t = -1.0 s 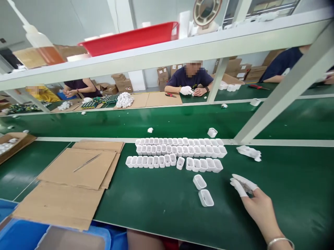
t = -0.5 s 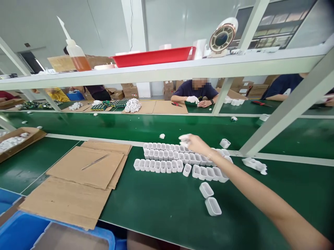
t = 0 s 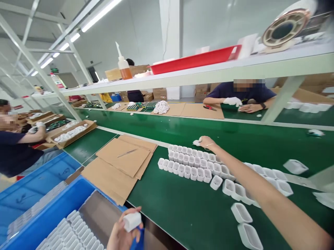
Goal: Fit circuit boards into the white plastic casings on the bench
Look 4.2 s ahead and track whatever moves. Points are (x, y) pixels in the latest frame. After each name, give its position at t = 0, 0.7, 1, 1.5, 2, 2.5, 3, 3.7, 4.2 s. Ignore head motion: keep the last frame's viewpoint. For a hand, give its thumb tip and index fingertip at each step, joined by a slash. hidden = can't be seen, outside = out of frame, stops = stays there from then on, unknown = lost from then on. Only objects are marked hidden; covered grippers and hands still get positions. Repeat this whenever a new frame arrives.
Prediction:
white plastic casing: hidden (190, 200) (198, 212) (200, 214) (200, 215) (201, 216) (200, 214) (209, 210) (246, 143)
circuit board with white padding: (197, 148) (222, 177) (231, 208) (230, 209) (225, 209) (226, 210) (221, 207) (219, 209) hidden

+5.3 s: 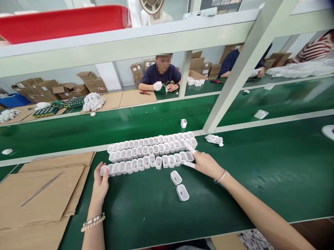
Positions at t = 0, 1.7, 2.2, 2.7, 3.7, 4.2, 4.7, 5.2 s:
row of white plastic casings: (149, 162) (159, 160) stops
left hand: (106, 168)/(103, 162) (119, 167)/(107, 158) (110, 166)/(107, 159) (109, 166)/(109, 160) (124, 170)/(116, 165) stops

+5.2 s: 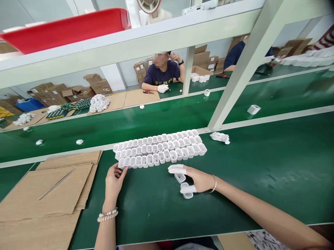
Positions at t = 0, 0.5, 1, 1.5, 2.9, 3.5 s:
white plastic casing: (186, 191) (186, 191) (186, 191) (178, 191) (169, 190) (169, 190)
left hand: (127, 168)/(120, 162) (117, 169)/(110, 165) unknown
right hand: (182, 192)/(169, 172) (181, 189)/(170, 174) (187, 201)/(172, 176) (183, 202)/(169, 173) (184, 190)/(172, 167) (182, 193)/(170, 171)

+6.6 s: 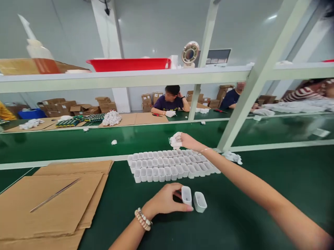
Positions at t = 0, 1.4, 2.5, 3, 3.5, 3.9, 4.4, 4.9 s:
white plastic casing: (186, 196) (188, 194) (188, 194) (187, 193) (187, 194) (194, 196) (204, 168) (191, 141)
circuit board with white padding: hidden (213, 176) (212, 173) (207, 175) (202, 181) (208, 183) hidden hidden
left hand: (193, 213)/(192, 196) (187, 198)/(192, 181) (191, 199)/(191, 183) (191, 198)/(189, 181) (191, 200)/(190, 183) (194, 204)/(190, 187) (199, 216)/(203, 195) (197, 213)/(198, 203)

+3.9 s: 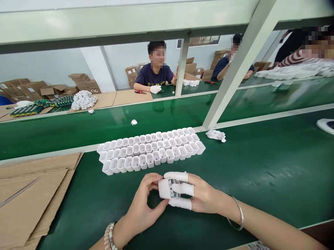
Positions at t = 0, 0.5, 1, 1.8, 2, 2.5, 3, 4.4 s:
white plastic casing: (165, 188) (182, 153) (172, 121) (179, 119) stops
white plastic casing: (175, 192) (175, 192) (170, 191) (168, 191) (158, 184) (156, 184) (156, 208) (154, 206)
circuit board with white padding: (134, 122) (134, 122) (134, 122) (150, 119) (149, 118) (170, 176) (165, 205) (161, 201)
left hand: (164, 198)/(161, 180) (171, 206)/(177, 184) (169, 202)/(172, 191) (170, 203)/(171, 176) (161, 190)/(160, 171) (160, 188)/(161, 180) (154, 218)/(163, 213) (156, 213)/(166, 209)
right hand: (174, 204)/(170, 193) (189, 147)/(189, 158) (168, 123)/(171, 117) (150, 121)/(151, 118) (150, 118)/(151, 115) (176, 182)/(173, 166) (172, 214)/(162, 196) (169, 212)/(160, 190)

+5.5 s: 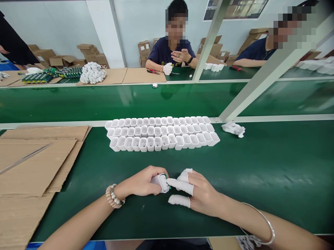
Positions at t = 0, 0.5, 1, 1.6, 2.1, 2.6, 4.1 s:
white plastic casing: (159, 183) (160, 183) (160, 183) (164, 185) (177, 105) hidden (216, 103)
left hand: (158, 193)/(166, 188) (158, 193)/(166, 188) (159, 193)/(166, 188) (160, 191)/(171, 183) (164, 159)/(164, 159) (164, 155)/(163, 155) (138, 142)/(148, 148)
right hand: (172, 199)/(169, 183) (171, 198)/(166, 188) (171, 197)/(165, 189) (171, 191)/(164, 176) (178, 111)/(180, 104) (173, 105)/(173, 98) (184, 166)/(172, 161)

